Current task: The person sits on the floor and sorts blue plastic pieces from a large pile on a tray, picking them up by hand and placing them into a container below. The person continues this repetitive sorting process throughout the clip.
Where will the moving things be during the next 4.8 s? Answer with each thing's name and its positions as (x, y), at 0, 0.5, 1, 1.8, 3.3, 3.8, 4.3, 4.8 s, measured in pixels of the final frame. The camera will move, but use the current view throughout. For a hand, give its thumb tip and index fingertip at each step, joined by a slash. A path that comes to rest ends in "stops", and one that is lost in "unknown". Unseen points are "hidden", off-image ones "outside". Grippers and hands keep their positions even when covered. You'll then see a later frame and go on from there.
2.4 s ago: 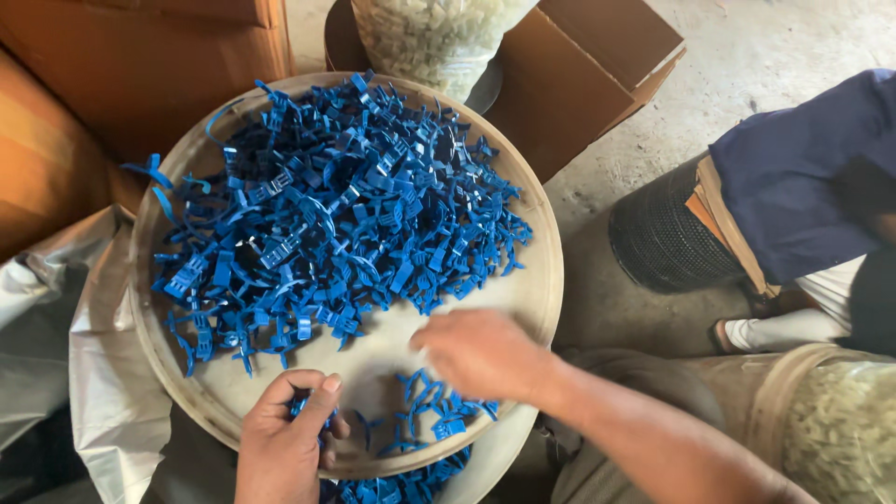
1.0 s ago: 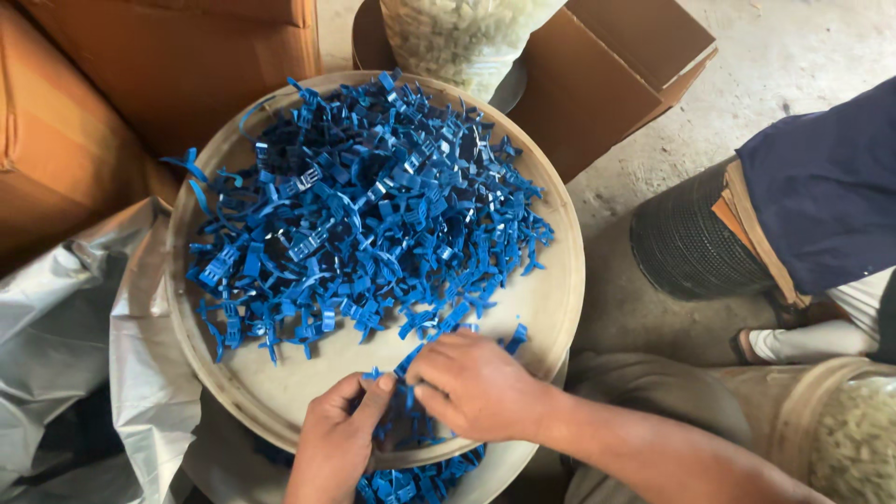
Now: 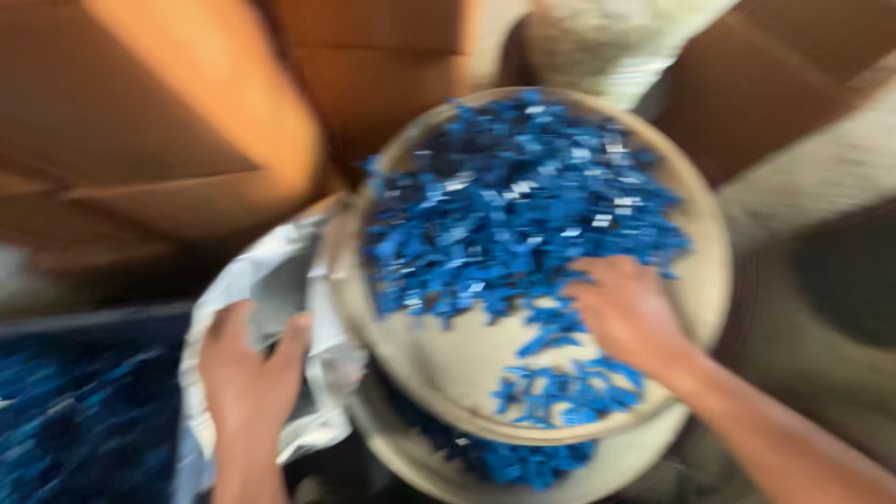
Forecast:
handful of blue plastic pieces: hidden (477, 359) (492, 344) (476, 368) hidden (492, 387) stops
left hand: (306, 321)/(256, 302) (512, 353)/(505, 343) (524, 354)/(511, 364) (484, 344)/(490, 343) (499, 344)/(494, 378) (499, 355)/(504, 358) (519, 363)/(518, 367) (536, 371)/(544, 382)
right hand: (581, 312)/(567, 295) (539, 378)/(535, 358) (557, 389)/(552, 380) (594, 326)/(584, 312) (561, 417)/(556, 398) (586, 303)/(576, 287) (580, 330)/(590, 317) (550, 382)/(528, 347)

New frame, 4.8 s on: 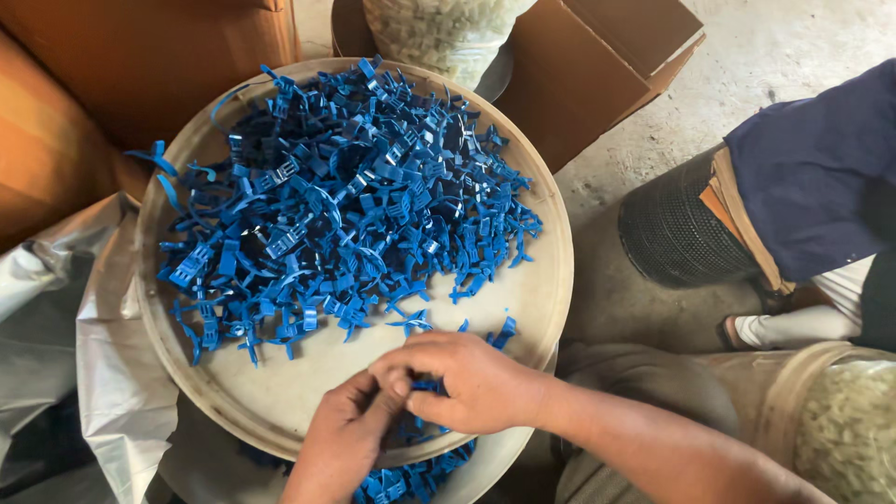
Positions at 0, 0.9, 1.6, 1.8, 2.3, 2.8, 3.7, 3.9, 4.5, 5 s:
handful of blue plastic pieces: (350, 408) (338, 410) (351, 412) (340, 384) (360, 390) (353, 409) (363, 416) (353, 420) (310, 409) (334, 388)
left hand: (400, 380)/(410, 389) (341, 364)/(349, 370) (366, 372)/(370, 371) (381, 371)/(377, 370) (394, 378)/(390, 390) (378, 390)/(377, 384) (366, 376)/(377, 383) (354, 379)/(369, 396) (316, 369)/(318, 355) (364, 378)/(359, 379)
right hand: (412, 400)/(384, 364) (415, 371)/(414, 346) (425, 328)/(423, 323) (416, 354)/(411, 341) (396, 388)/(390, 366) (423, 406)/(431, 392) (399, 364)/(392, 349) (395, 390)/(390, 377) (431, 398)/(407, 368) (456, 308)/(449, 303)

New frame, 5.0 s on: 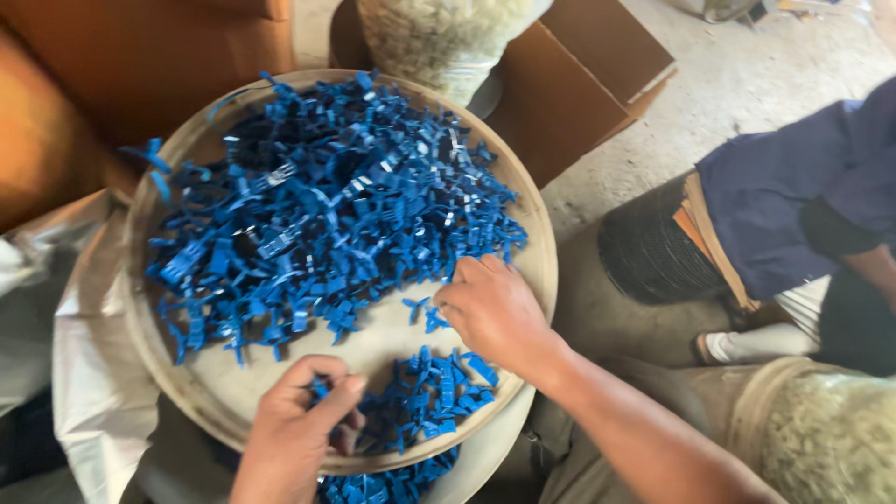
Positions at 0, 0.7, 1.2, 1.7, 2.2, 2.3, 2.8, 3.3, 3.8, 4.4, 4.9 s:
handful of blue plastic pieces: (322, 395) (299, 413) (305, 393) (322, 401) (335, 397) (340, 398) (295, 413) (264, 401) hidden hidden hidden
left hand: (353, 385)/(347, 386) (306, 380)/(316, 376) (316, 370)/(317, 370) (326, 369)/(333, 363) (371, 377)/(363, 387) (373, 378)/(371, 395) (296, 374)/(310, 394) (248, 360)/(256, 356) (14, 380)/(26, 369) (20, 430)/outside (322, 420)/(304, 361)
right hand: (447, 316)/(440, 310) (427, 385)/(427, 373) (435, 368)/(419, 349) (417, 338)/(401, 324) (396, 367)/(387, 355) (389, 383)/(378, 372) (426, 317)/(418, 316) (429, 308)/(421, 296) (441, 329)/(420, 307) (446, 335)/(428, 316) (370, 404)/(352, 355)

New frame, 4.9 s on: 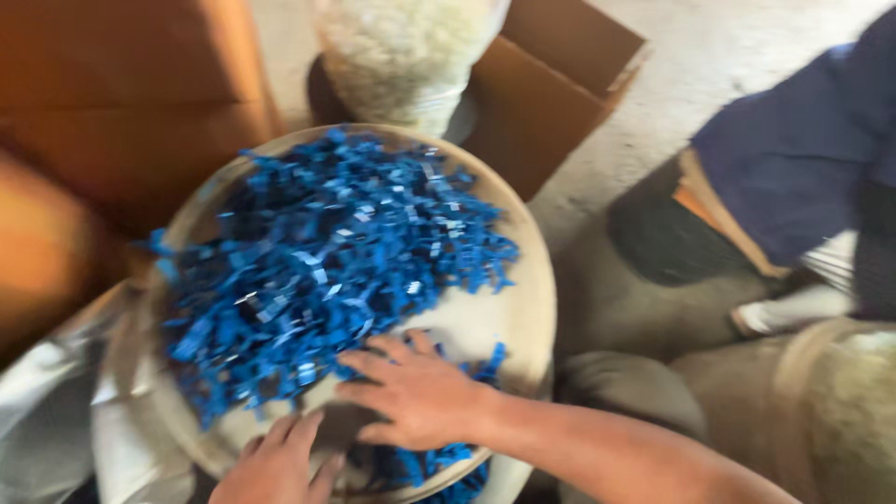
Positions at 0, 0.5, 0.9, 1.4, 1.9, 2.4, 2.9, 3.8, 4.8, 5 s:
small heap of blue plastic pieces: (427, 448) (427, 448) (427, 448) (427, 448) (427, 448) (427, 448) (427, 448) (390, 430) (316, 466) (318, 462)
handful of blue plastic pieces: hidden hidden hidden hidden hidden (332, 461) (242, 444) (50, 473) (90, 474) (87, 470)
left hand: (338, 458)/(314, 402) (332, 466)/(319, 415) (345, 457)/(334, 419) (338, 430)/(320, 405) (339, 428)/(320, 402) (307, 416)/(334, 414) (230, 404)/(236, 405) (32, 436)/(48, 444) (55, 414)/(61, 421) (54, 411)/(61, 418)
right hand: (372, 438)/(349, 393) (430, 413)/(415, 401) (370, 394)/(368, 373) (390, 410)/(392, 402) (383, 403)/(376, 399) (364, 416)/(356, 404) (439, 328)/(431, 318) (458, 469)/(400, 390) outside outside

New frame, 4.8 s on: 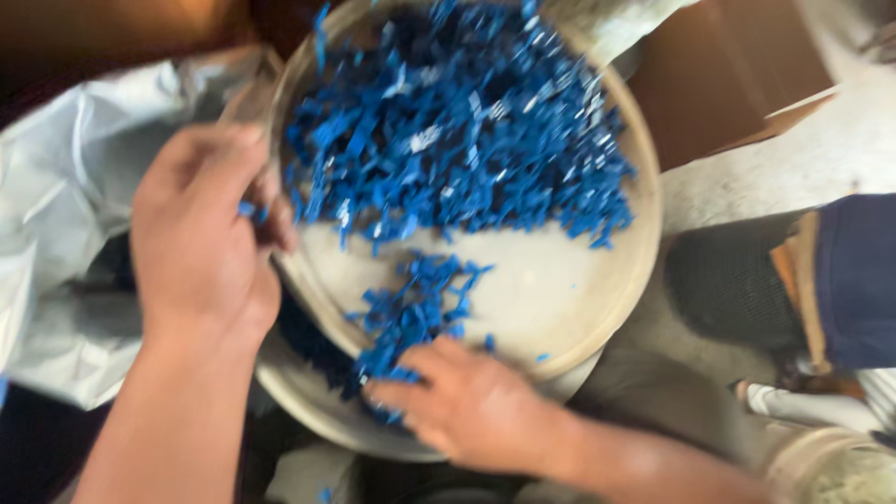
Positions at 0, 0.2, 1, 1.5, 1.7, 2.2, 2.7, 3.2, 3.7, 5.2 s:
small heap of blue plastic pieces: (413, 322) (417, 319) (400, 329) (413, 339) (411, 370) (364, 387) (375, 384) (389, 389) (402, 394) (402, 394)
handful of blue plastic pieces: (252, 213) (257, 206) (272, 213) (277, 207) (276, 205) hidden hidden hidden hidden (458, 275)
left hand: (250, 137)/(250, 148) (255, 133)/(255, 144) (271, 133)/(270, 149) (275, 119)/(271, 149) (275, 118)/(270, 147) (300, 121)/(294, 150) (259, 103)/(258, 143) (176, 66)/(199, 117) (173, 62)/(206, 110) (469, 280)/(455, 291)
right hand: (419, 428)/(378, 389) (405, 430)/(359, 408) (386, 360)/(377, 298) (418, 361)/(398, 326) (424, 384)/(401, 356) (408, 441)/(393, 419) (403, 447)/(379, 425) (365, 400)/(341, 381) (379, 429)/(377, 415) (481, 304)/(480, 296)

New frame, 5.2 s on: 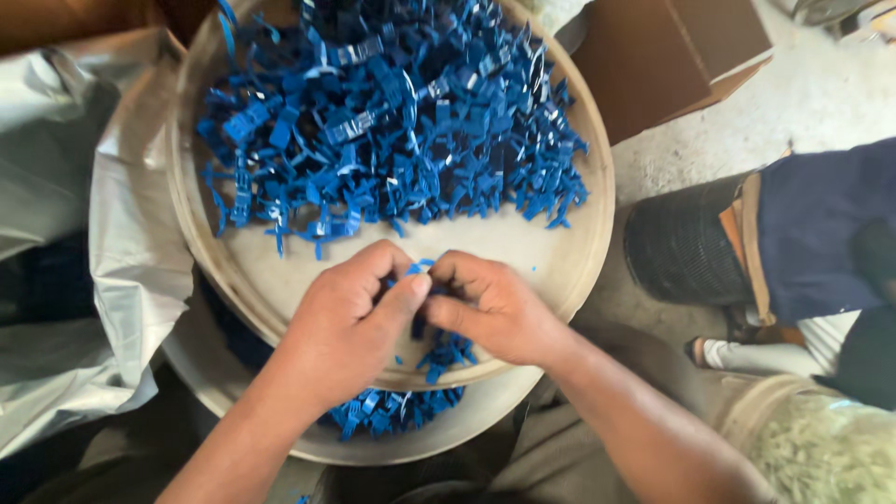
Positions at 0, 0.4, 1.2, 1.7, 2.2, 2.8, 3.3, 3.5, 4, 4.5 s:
handful of blue plastic pieces: (406, 277) (248, 253) (196, 212) (184, 188) (180, 195) (197, 188) (206, 183) (208, 178) (278, 211) (403, 220)
left hand: (419, 282)/(405, 294) (255, 226)/(266, 220) (215, 167)/(205, 172) (212, 173)/(213, 181) (211, 175)/(205, 178) (228, 171)/(225, 181) (245, 174)/(233, 188) (243, 178)/(240, 190) (282, 179)/(288, 162) (417, 176)/(421, 171)
right hand: (435, 303)/(434, 294) (430, 312)/(430, 272) (404, 427)/(378, 393) (367, 373)/(331, 356) (435, 335)/(426, 320) (449, 363)/(433, 359) (392, 440)/(370, 434) (391, 442)/(366, 433) (560, 219)/(570, 160) (504, 316)/(489, 277)

